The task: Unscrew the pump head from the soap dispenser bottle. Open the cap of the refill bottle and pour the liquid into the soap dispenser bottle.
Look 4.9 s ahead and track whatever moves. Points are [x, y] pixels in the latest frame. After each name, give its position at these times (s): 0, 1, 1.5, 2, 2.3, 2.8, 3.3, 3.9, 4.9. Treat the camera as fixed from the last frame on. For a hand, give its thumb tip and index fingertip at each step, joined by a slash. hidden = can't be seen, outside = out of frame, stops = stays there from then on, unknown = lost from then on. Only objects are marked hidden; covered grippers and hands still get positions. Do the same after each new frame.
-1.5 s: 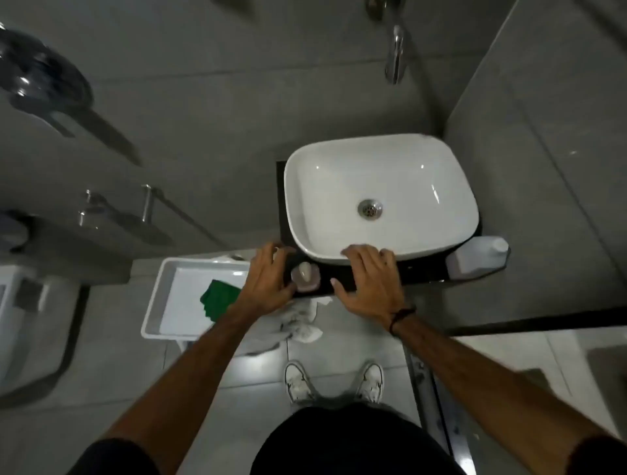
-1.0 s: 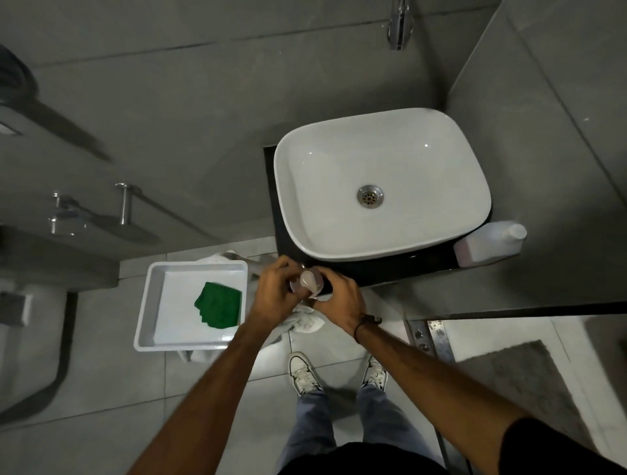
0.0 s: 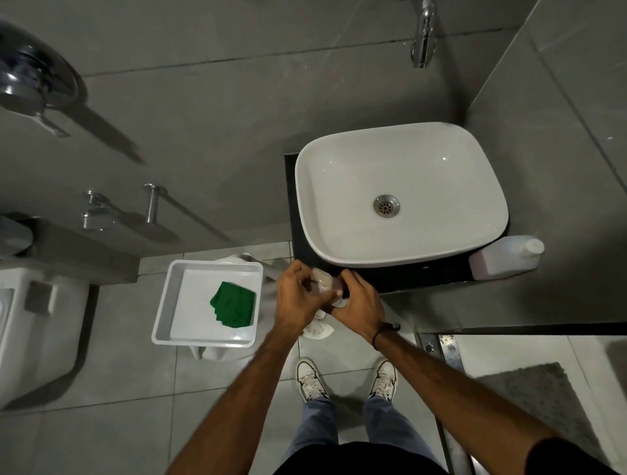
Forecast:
white pump head with tube: [322, 280] [320, 278] [309, 271] [305, 270] [386, 289] [399, 276] [397, 284] [400, 283] [430, 286]
white plastic refill bottle: [506, 259] [506, 259] [506, 259] [506, 259] [506, 259] [507, 259] [508, 258] [497, 283] [457, 324]
small white screw cap: [534, 247] [534, 247] [534, 247] [534, 247] [534, 247] [533, 248] [534, 249] [522, 274] hidden
left hand: [339, 291]/[318, 283] [335, 281]/[311, 281] [329, 276]/[312, 266] [315, 274]/[296, 260] [380, 297]/[379, 288] [393, 287]/[393, 277] [391, 297]/[379, 285] [393, 299]/[375, 284] [466, 312]/[444, 303]
right hand: [320, 306]/[338, 289] [318, 302]/[333, 286] [316, 304]/[334, 287] [333, 306]/[352, 276] [422, 318]/[437, 301] [489, 280]/[533, 264] [496, 270]/[530, 256] [493, 299]/[513, 282] [454, 346]/[461, 311]

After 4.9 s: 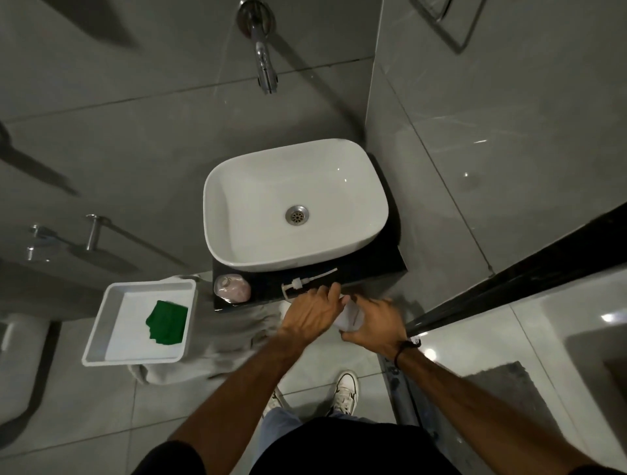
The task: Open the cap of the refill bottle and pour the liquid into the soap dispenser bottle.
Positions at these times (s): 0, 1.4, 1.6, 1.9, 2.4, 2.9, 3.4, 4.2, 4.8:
clear pink soap dispenser bottle: [232, 288] [232, 288] [232, 288] [232, 288] [230, 287] [218, 291] [211, 290] [213, 291] [217, 290]
white plastic refill bottle: [350, 315] [388, 314] [389, 316] [356, 310] [286, 296] [250, 290] [239, 286] [242, 285] [244, 284]
left hand: [344, 300]/[328, 294] [355, 275]/[357, 265] [355, 276]/[355, 260] [324, 308]/[320, 301] [235, 304]/[220, 276] [229, 301]/[216, 278] [221, 297]/[207, 275] [221, 298]/[209, 278] [223, 296]/[212, 277]
right hand: [338, 334]/[349, 302] [378, 331]/[394, 309] [380, 334]/[396, 311] [349, 330]/[362, 303] [284, 317]/[288, 281] [244, 312]/[246, 270] [236, 312]/[234, 269] [242, 310]/[234, 267] [249, 305]/[236, 267]

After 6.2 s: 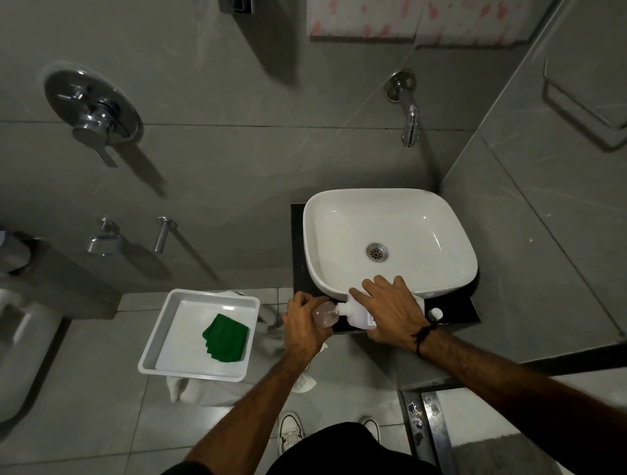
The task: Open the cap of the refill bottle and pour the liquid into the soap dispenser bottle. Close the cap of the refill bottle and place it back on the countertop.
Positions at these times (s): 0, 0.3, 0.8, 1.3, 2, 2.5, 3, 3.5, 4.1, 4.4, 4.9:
white pump head with tube: [407, 317] [407, 317] [407, 317] [407, 317] [407, 317] [407, 317] [407, 317] [407, 317] [396, 315] [404, 321] [327, 296]
white plastic refill bottle: [361, 312] [358, 313] [385, 326] [434, 346] [489, 363] [476, 356] [467, 352] [465, 353] [481, 304] [471, 301] [470, 303]
small white screw cap: [435, 314] [435, 314] [435, 314] [435, 314] [476, 328] hidden hidden hidden [504, 297] [490, 290] [491, 290]
left hand: [339, 325]/[326, 301] [340, 326]/[328, 302] [328, 325]/[319, 300] [360, 361]/[348, 358] [476, 325]/[470, 323] [475, 346]/[473, 334] [470, 338]/[461, 324] [468, 338]/[452, 334] [380, 325]/[382, 315] [390, 329]/[389, 321] [323, 302]/[322, 289]
right hand: [371, 328]/[358, 295] [366, 335]/[357, 293] [379, 340]/[393, 303] [426, 361]/[442, 330] [480, 377]/[496, 348] [472, 377]/[478, 346] [463, 374]/[469, 341] [460, 374]/[467, 344] [465, 314]/[501, 308] [457, 318]/[490, 310] [374, 344]/[384, 331]

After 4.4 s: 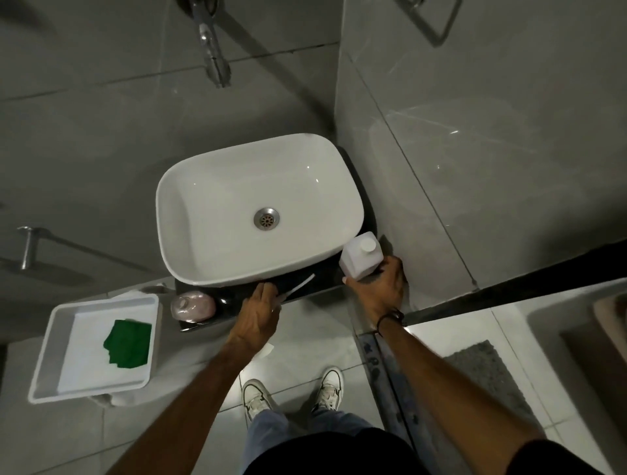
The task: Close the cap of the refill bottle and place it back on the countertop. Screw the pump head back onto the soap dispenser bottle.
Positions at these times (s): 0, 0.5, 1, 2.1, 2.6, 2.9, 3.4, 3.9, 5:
clear pink soap dispenser bottle: [193, 307] [193, 307] [193, 307] [162, 319] [155, 317] [148, 319] [140, 328] [128, 332] [142, 339]
white pump head with tube: [280, 298] [140, 307] [152, 300] [114, 311] [110, 303] [94, 302] [88, 318] [64, 322] [91, 326]
left hand: [274, 307]/[272, 298] [149, 310]/[142, 296] [160, 307]/[158, 285] [141, 323]/[129, 277] [126, 315]/[121, 283] [134, 302]/[113, 295] [123, 321]/[130, 297] [126, 309]/[104, 319] [136, 332]/[146, 294]
right hand: [343, 281]/[380, 263] [251, 330]/[266, 311] [198, 335]/[218, 303] [140, 346]/[164, 312] [126, 341]/[157, 296] [118, 342]/[154, 303] [114, 355]/[144, 311] [107, 357]/[136, 323] [133, 366]/[160, 332]

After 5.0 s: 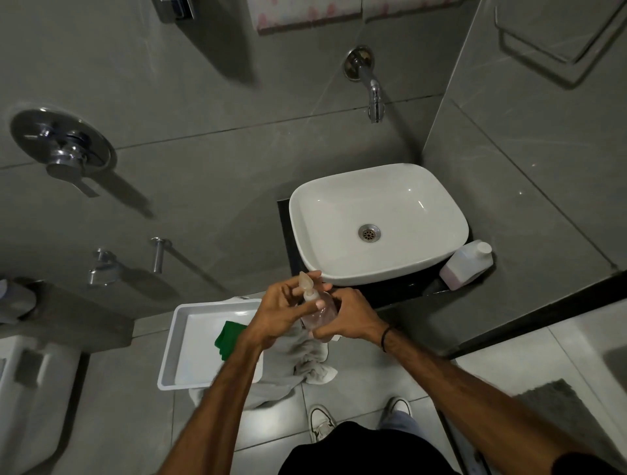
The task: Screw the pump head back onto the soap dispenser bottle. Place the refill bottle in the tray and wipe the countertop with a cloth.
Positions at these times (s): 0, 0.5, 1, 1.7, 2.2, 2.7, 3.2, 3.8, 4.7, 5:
clear pink soap dispenser bottle: [318, 310] [327, 304] [328, 296] [328, 302] [322, 302] stops
white pump head with tube: [308, 287] [316, 280] [315, 278] [313, 287] [313, 294] [319, 293] stops
white plastic refill bottle: [466, 265] [466, 265] [466, 265] [466, 265] [466, 265] [466, 265] [469, 261] [381, 326] [178, 340] [176, 333]
small white screw cap: [484, 249] [484, 249] [484, 249] [484, 249] [484, 249] [484, 249] [486, 246] [379, 319] [171, 337] [166, 326]
left hand: [323, 300]/[321, 274] [326, 294]/[321, 284] [317, 283]/[313, 266] [313, 293]/[317, 277] [326, 311]/[317, 291] [318, 309]/[317, 292] [326, 319]/[298, 293] [406, 327]/[377, 321] [196, 333]/[173, 339] [192, 330]/[163, 329]
right hand: [311, 334]/[319, 312] [318, 325]/[326, 304] [313, 315]/[327, 286] [321, 321]/[330, 294] [318, 319]/[325, 288] [385, 322]/[392, 307] [463, 272]/[487, 256] [392, 349]/[382, 314] [342, 356]/[344, 300] [347, 354]/[344, 301]

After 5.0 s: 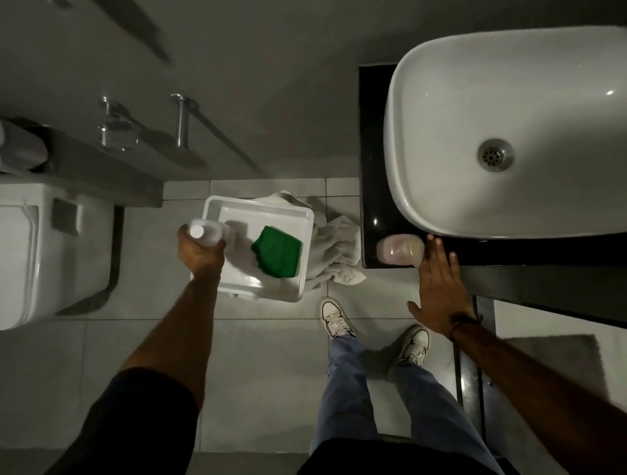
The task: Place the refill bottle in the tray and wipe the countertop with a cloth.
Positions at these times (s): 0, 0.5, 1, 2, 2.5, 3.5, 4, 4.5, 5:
clear pink soap dispenser bottle: [399, 250] [399, 250] [399, 250] [413, 256] [357, 268] [387, 251] [401, 252] stops
white pump head with tube: [411, 251] [411, 251] [411, 251] [421, 259] [355, 272] [390, 249] [412, 251] stops
green cloth: [277, 252] [281, 249] [307, 292] [612, 244] [470, 257] [553, 260] [612, 256] [448, 313] [329, 294]
left hand: [227, 238]/[194, 230] [287, 256]/[259, 236] [318, 293]/[295, 286] [443, 269]/[428, 249] [389, 277]/[356, 261] [412, 264]/[385, 245] [422, 271]/[405, 241] [429, 309]/[425, 300] [324, 296]/[313, 286]
right hand: [409, 307]/[426, 247] [410, 299]/[426, 245] [422, 308]/[428, 251] [604, 273]/[619, 236] [458, 291]/[464, 249] [576, 296]/[554, 255] [602, 289]/[611, 251] [465, 324]/[448, 306] [420, 306]/[439, 246]

